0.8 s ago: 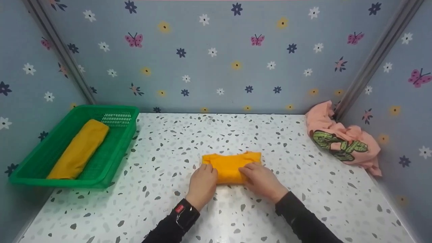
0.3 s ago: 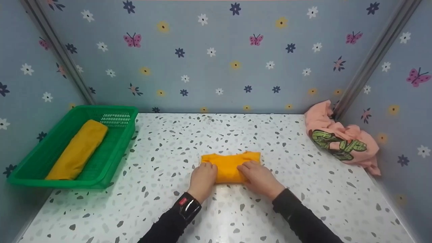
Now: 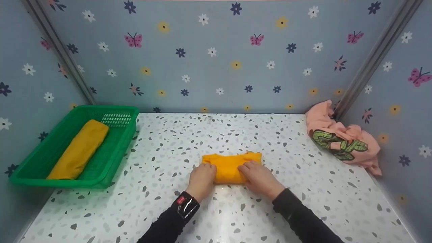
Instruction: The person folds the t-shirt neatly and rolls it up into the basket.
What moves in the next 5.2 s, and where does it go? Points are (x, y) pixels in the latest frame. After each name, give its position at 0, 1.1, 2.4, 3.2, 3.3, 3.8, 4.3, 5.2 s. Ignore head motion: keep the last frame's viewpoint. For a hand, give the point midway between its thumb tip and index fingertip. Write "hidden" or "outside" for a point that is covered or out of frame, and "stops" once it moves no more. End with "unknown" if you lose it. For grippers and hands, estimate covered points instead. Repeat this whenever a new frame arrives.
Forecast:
left hand: (206, 172) (206, 174) (205, 165) (223, 167) (223, 167) (224, 169) stops

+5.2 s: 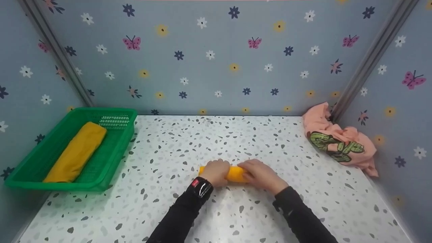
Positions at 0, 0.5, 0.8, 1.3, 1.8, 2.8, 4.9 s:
bright orange-yellow t-shirt: (229, 174) (225, 177) (218, 178) (194, 171) (160, 159) (108, 130) hidden
left hand: (221, 174) (215, 177) (208, 178) (186, 172) (149, 163) (103, 136) unknown
right hand: (235, 167) (241, 170) (251, 171) (269, 173) (278, 173) (257, 163) (272, 167)

